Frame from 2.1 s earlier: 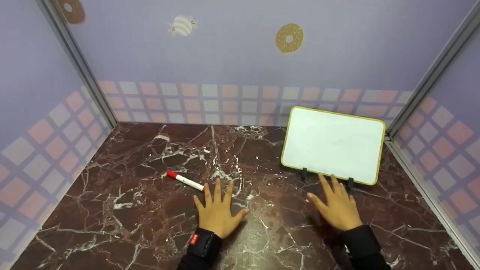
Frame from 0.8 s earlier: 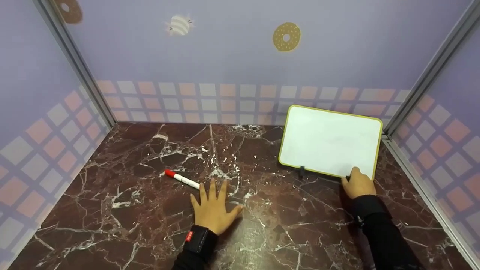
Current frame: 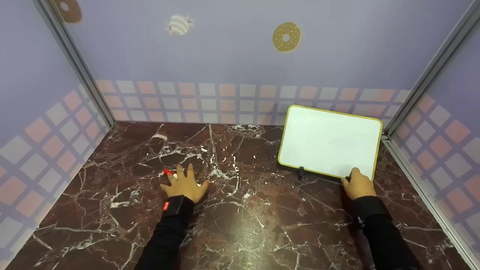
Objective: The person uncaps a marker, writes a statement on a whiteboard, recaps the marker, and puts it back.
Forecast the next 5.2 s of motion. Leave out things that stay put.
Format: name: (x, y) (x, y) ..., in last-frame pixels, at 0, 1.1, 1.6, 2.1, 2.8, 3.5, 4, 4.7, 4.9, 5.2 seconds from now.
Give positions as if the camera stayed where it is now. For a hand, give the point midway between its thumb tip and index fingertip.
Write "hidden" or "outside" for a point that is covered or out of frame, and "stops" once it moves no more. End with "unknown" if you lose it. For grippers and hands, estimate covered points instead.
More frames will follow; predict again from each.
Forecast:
yellow-framed whiteboard: (330, 143) (330, 143) (330, 144) (326, 145) (319, 148) (302, 152) (289, 156) (280, 161) (278, 162) (275, 163)
white marker with red end: (176, 176) (177, 176) hidden hidden (181, 176) (189, 181) (192, 187) (214, 199) (220, 204) (227, 206)
red marker cap: (168, 173) (169, 172) hidden hidden (183, 169) (192, 174) (196, 179) (221, 188) (231, 190) (241, 192)
left hand: (197, 169) (186, 176) unknown
right hand: (343, 176) (344, 175) (342, 175) (340, 178) (332, 182) (318, 187) (307, 193) (300, 198) (299, 199) (296, 200)

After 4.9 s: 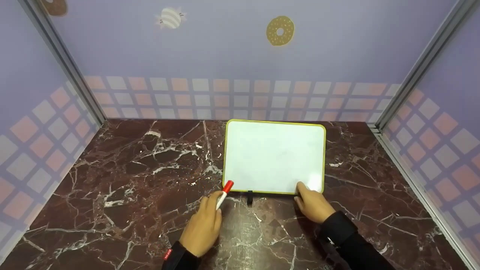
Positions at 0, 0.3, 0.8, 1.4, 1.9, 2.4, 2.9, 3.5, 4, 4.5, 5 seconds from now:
yellow-framed whiteboard: (275, 157) (271, 158) (268, 160) stops
white marker with red end: (221, 200) (228, 202) (243, 201) (251, 201) (250, 200) (248, 195) (252, 192) (262, 191) (265, 191) (272, 192) (274, 185)
red marker cap: (228, 186) (238, 188) (257, 187) (264, 186) (262, 184) (260, 179) (264, 174) (272, 173) (273, 173) (284, 170) (264, 171)
left hand: (219, 198) (227, 199) (241, 200) (249, 199) (247, 198) (247, 194) (250, 189) (259, 190) (262, 192) (261, 190) (250, 184)
right hand: (294, 192) (292, 194) (288, 196) (288, 198) (287, 199) (285, 192) unknown

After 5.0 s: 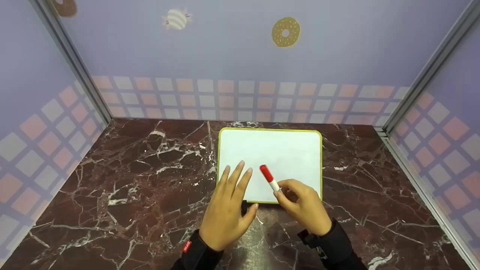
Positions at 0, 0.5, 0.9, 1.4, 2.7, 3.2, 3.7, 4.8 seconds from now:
white marker with red end: (276, 187) (264, 197) (264, 202) (270, 202) (376, 173) (303, 181) (295, 184) (298, 184)
red marker cap: (266, 173) (254, 192) (254, 196) (255, 201) (135, 177) (176, 186) (164, 198) hidden
left hand: (252, 186) (253, 191) (251, 196) (252, 199) (150, 173) (180, 184) (164, 195) (174, 180)
right hand: (272, 188) (263, 196) (262, 200) (266, 201) (364, 174) (305, 181) (295, 183) (295, 183)

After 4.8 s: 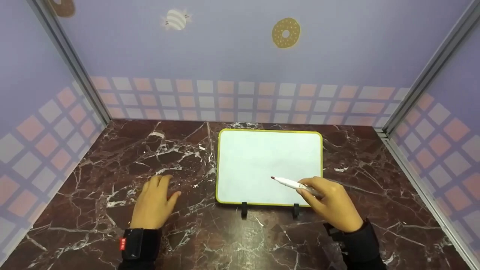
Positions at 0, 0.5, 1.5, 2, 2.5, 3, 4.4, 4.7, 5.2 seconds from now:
white marker with red end: (299, 187) (294, 188) (284, 202) (279, 188) (297, 203) (308, 198) (311, 190) (290, 165) (257, 152)
left hand: (174, 182) (222, 187) (266, 198) (261, 189) (278, 203) (265, 189) (217, 173) stops
right hand: (295, 186) (292, 189) (274, 200) (293, 180) (281, 201) (289, 192) (288, 180) (267, 159) (241, 148)

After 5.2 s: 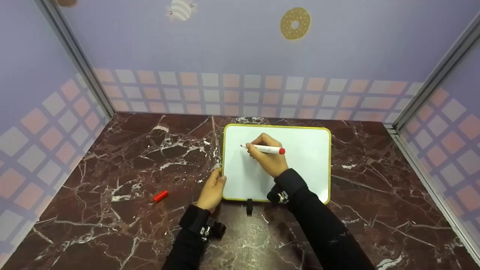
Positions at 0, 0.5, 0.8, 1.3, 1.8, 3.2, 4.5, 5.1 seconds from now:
white marker with red end: (264, 149) (254, 149) (254, 150) (253, 157) (253, 164) (264, 156) (265, 152) (264, 162)
right hand: (247, 144) (240, 144) (239, 145) (239, 152) (240, 160) (249, 151) (250, 148) (250, 159)

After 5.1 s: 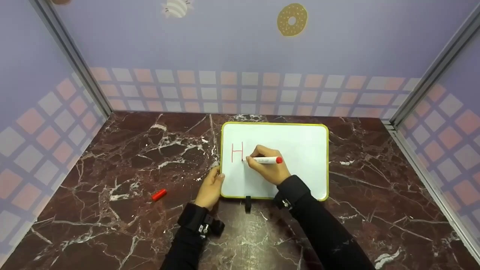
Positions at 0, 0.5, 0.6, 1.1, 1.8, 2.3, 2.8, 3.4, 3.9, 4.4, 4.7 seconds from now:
white marker with red end: (263, 160) (266, 158) (265, 158) (267, 158) (266, 156) (265, 158) (267, 160) (271, 159) (272, 147) (272, 148) (272, 152)
right hand: (248, 156) (251, 154) (251, 153) (253, 153) (252, 150) (249, 154) (252, 156) (257, 154) (258, 141) (258, 144) (257, 148)

